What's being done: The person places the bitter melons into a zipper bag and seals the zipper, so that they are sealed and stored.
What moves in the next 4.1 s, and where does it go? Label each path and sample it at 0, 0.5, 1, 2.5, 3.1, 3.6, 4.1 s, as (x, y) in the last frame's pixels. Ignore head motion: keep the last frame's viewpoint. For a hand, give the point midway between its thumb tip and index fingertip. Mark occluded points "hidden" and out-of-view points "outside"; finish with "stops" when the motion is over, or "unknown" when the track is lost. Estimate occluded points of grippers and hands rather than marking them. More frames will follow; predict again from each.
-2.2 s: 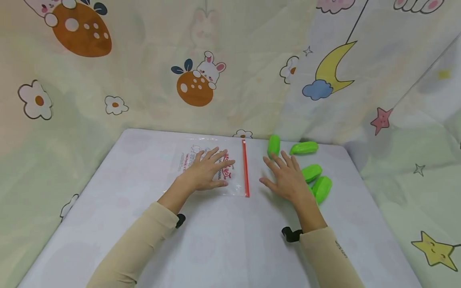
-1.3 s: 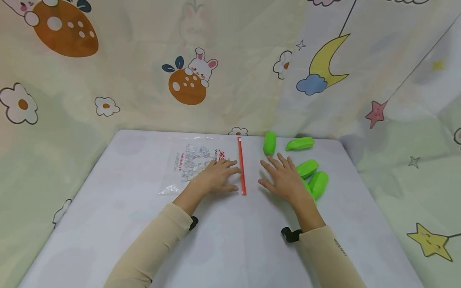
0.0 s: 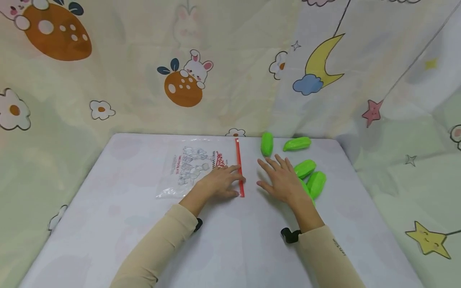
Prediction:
clear zipper bag with red seal: (202, 168) (202, 168) (200, 171) (197, 172) stops
left hand: (243, 189) (240, 190) (236, 189) (228, 195) (225, 197) (225, 189) (226, 183)
right hand: (260, 173) (257, 173) (254, 170) (237, 178) stops

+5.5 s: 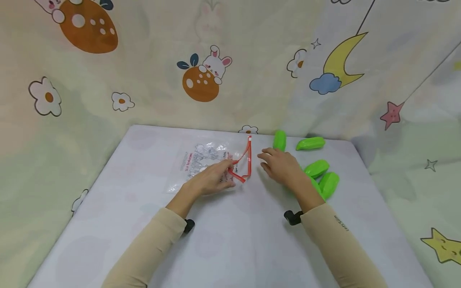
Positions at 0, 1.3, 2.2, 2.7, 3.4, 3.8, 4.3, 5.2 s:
right hand: (262, 162) (285, 166) (292, 173) (297, 178) (306, 182) (309, 187) (309, 189) (306, 180)

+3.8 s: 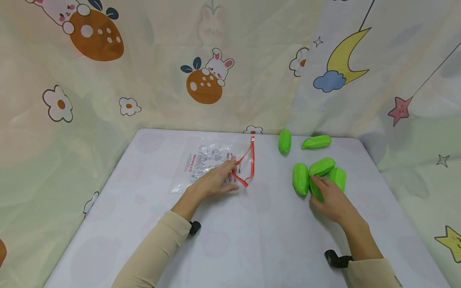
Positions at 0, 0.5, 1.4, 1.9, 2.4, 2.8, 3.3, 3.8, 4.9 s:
green bitter melon: (318, 190) (315, 188) (314, 178) (310, 170) (299, 167) (288, 165) (277, 162) (264, 163) (254, 165)
right hand: (315, 186) (315, 188) (311, 179) (307, 171) (298, 169) (288, 166) (276, 165) (266, 167) (259, 167)

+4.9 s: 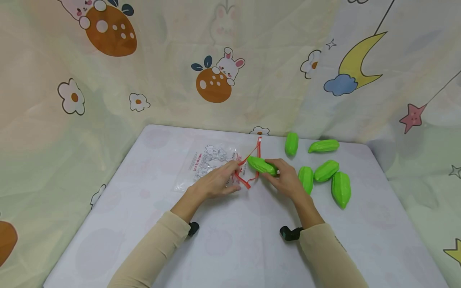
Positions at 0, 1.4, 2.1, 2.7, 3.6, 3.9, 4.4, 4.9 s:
green bitter melon: (262, 166) (251, 162) (241, 161) stops
right hand: (266, 169) (264, 164) (267, 166) (280, 170) (298, 176) (300, 178) (302, 183) (302, 186)

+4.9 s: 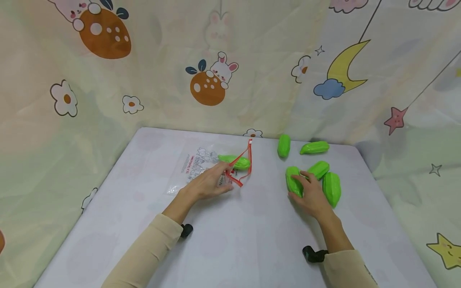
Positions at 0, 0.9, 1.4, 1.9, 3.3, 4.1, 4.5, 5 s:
green bitter melon: (294, 182) (291, 182) (283, 176) (277, 173) (257, 169) (247, 170) stops
right hand: (294, 186) (292, 187) (285, 180) (279, 177) (258, 175) stops

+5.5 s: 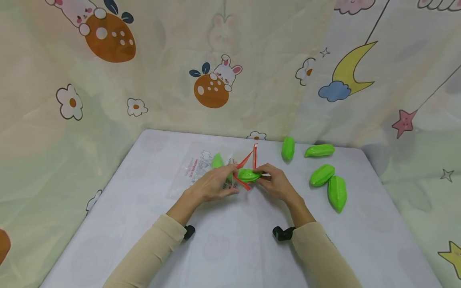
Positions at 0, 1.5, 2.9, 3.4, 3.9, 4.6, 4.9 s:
right hand: (257, 178) (284, 177) (323, 183) (331, 187) (337, 189) (336, 193) (339, 191)

